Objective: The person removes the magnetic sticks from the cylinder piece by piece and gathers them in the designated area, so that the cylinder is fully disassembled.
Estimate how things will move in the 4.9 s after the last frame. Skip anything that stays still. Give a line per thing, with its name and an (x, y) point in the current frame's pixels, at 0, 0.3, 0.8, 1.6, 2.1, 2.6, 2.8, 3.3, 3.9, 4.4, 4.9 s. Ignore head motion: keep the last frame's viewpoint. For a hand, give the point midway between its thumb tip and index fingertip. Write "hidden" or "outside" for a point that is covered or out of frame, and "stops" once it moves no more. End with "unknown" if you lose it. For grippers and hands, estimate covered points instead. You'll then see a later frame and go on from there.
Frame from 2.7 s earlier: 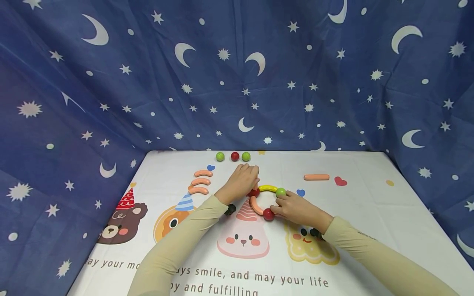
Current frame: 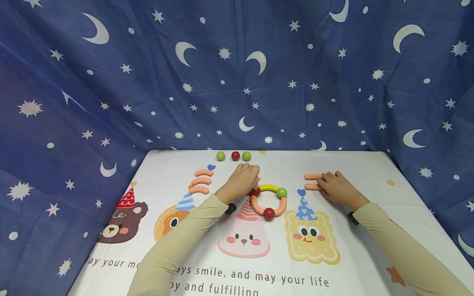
left hand: (257, 177) (256, 177) (258, 176) (254, 184) (255, 186) (256, 191) stops
right hand: (320, 188) (320, 187) (321, 186) (297, 180) (259, 181) (270, 184) (273, 188) stops

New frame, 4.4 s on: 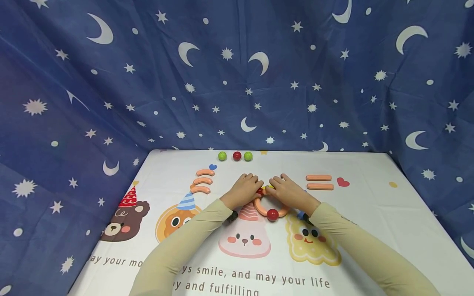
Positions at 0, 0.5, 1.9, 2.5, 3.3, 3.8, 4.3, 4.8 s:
straight pink magnetic stick: hidden hidden hidden (311, 179) (312, 169) stops
right hand: (271, 191) (272, 189) (279, 188) (314, 181) (316, 170) (317, 170) (321, 170) (322, 170)

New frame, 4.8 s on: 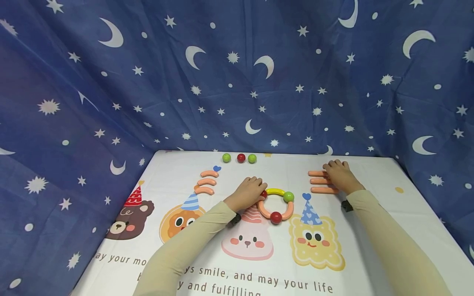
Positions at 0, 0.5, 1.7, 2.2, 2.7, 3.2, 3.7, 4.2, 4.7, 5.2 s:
left hand: (264, 193) (264, 193) (275, 217) (275, 218) (274, 219) (269, 217) (266, 215) (268, 217) (268, 219) (262, 214)
right hand: (326, 173) (309, 180) (284, 215) (282, 217) (282, 217) (282, 217) (277, 218) (275, 219) (277, 219) (271, 220)

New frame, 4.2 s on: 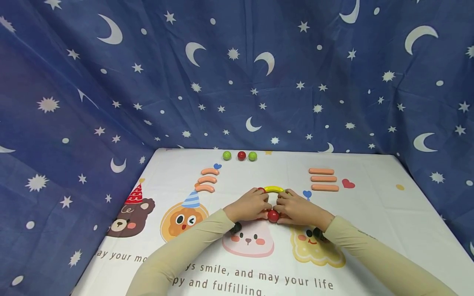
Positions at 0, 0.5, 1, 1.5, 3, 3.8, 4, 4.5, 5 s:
red magnetic ball: (273, 216) (273, 216) (273, 216) (274, 218) (272, 217) (272, 217) (275, 218) (283, 221) (283, 218)

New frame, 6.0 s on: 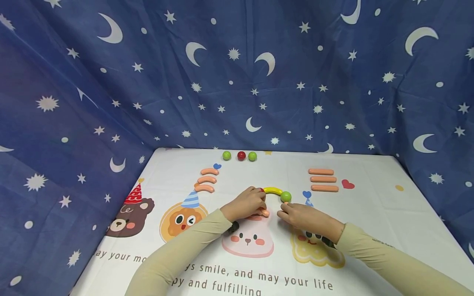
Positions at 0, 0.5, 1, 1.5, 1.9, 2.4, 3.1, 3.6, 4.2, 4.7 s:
red magnetic ball: hidden hidden hidden hidden (283, 180) (275, 159) (266, 153) stops
right hand: (285, 217) (286, 216) (282, 208) (278, 200) (283, 182) (274, 161) (266, 155) (263, 157) (266, 156) (274, 163)

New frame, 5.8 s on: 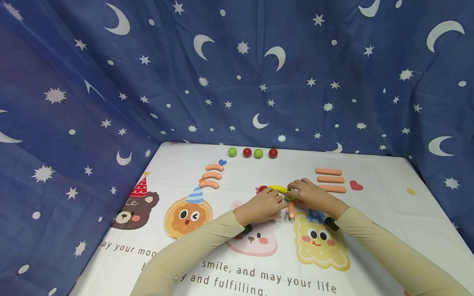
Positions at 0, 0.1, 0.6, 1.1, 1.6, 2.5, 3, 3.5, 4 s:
curved pink magnetic stick: (292, 210) (292, 212) (289, 208) (287, 209) (286, 211) (283, 214) (280, 216) stops
left hand: (283, 212) (286, 213) (286, 209) (282, 209) (282, 213) (282, 213) (278, 216) (269, 214) (270, 213)

